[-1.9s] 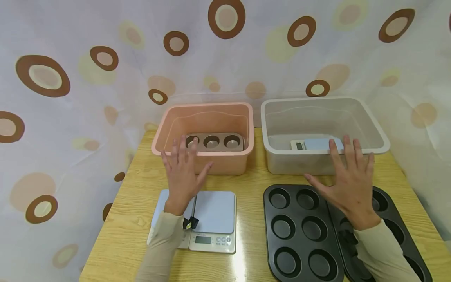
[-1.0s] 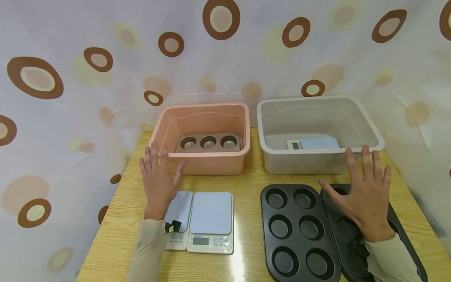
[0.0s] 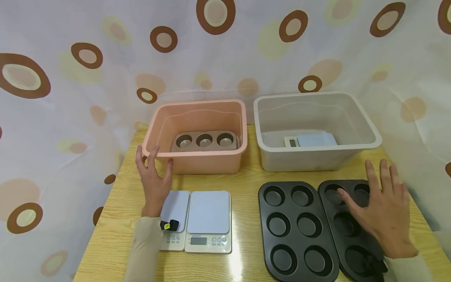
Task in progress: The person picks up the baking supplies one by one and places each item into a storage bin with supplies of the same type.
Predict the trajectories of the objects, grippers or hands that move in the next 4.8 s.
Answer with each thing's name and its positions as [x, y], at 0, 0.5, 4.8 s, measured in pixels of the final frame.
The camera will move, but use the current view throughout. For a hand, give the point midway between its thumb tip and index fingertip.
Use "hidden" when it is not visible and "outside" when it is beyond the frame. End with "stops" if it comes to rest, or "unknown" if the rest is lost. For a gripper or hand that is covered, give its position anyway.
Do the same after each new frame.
black six-cup muffin pan: [363, 230] [363, 230] [380, 198]
right hand: [354, 174] [365, 181] [422, 199]

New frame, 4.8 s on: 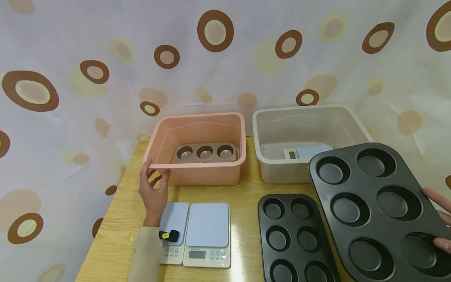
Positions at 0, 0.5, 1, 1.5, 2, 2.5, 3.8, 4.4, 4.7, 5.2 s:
black six-cup muffin pan: [373, 208] [347, 185] [312, 169] [289, 155] [261, 144] [238, 134] [208, 125] [200, 141] [199, 148] [204, 157]
right hand: [421, 211] [394, 182] [356, 160] [329, 142] [296, 128] [271, 117] [231, 103] [216, 118] [212, 124] [219, 123]

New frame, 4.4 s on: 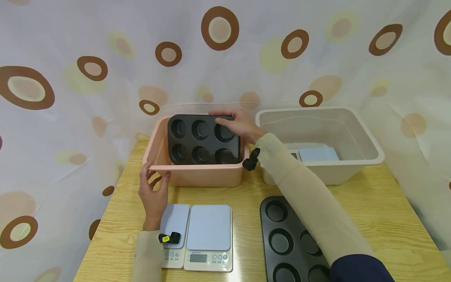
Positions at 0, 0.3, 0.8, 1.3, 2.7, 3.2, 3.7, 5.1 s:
black six-cup muffin pan: [202, 142] [200, 149] [205, 158] stops
right hand: [218, 118] [214, 124] [221, 124] [238, 128] [293, 181] [319, 197] [325, 209] [318, 216]

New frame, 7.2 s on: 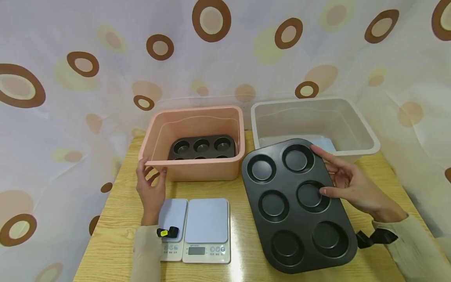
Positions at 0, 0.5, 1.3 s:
black six-cup muffin pan: [293, 201] [281, 173] [247, 128]
right hand: [318, 168] [304, 140] [267, 96]

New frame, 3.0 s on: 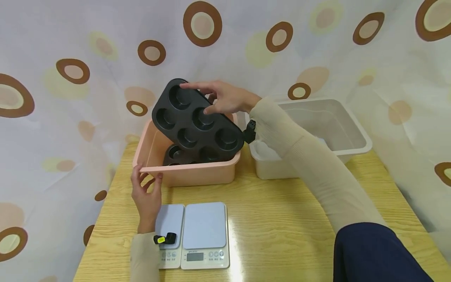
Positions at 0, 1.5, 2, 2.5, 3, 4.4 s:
black six-cup muffin pan: [196, 128] [202, 155] stops
left hand: [161, 168] [161, 167] [161, 167] [158, 182] [163, 198] [160, 214]
right hand: [199, 102] [218, 121] [249, 120] [281, 124] [312, 126] [359, 147]

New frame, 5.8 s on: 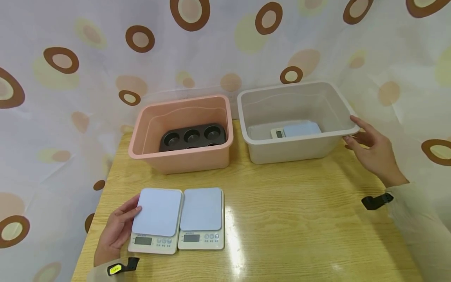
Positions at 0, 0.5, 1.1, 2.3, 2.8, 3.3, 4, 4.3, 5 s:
white digital kitchen scale: [156, 220] [164, 215] [184, 218] [209, 182] [224, 164] [234, 142] [259, 113] [266, 104] [283, 108]
left hand: [150, 197] [159, 190] [183, 187] [214, 152] [229, 135] [242, 112] [269, 84] [275, 76] [297, 83]
right hand: [349, 130] [344, 133] [341, 140] stops

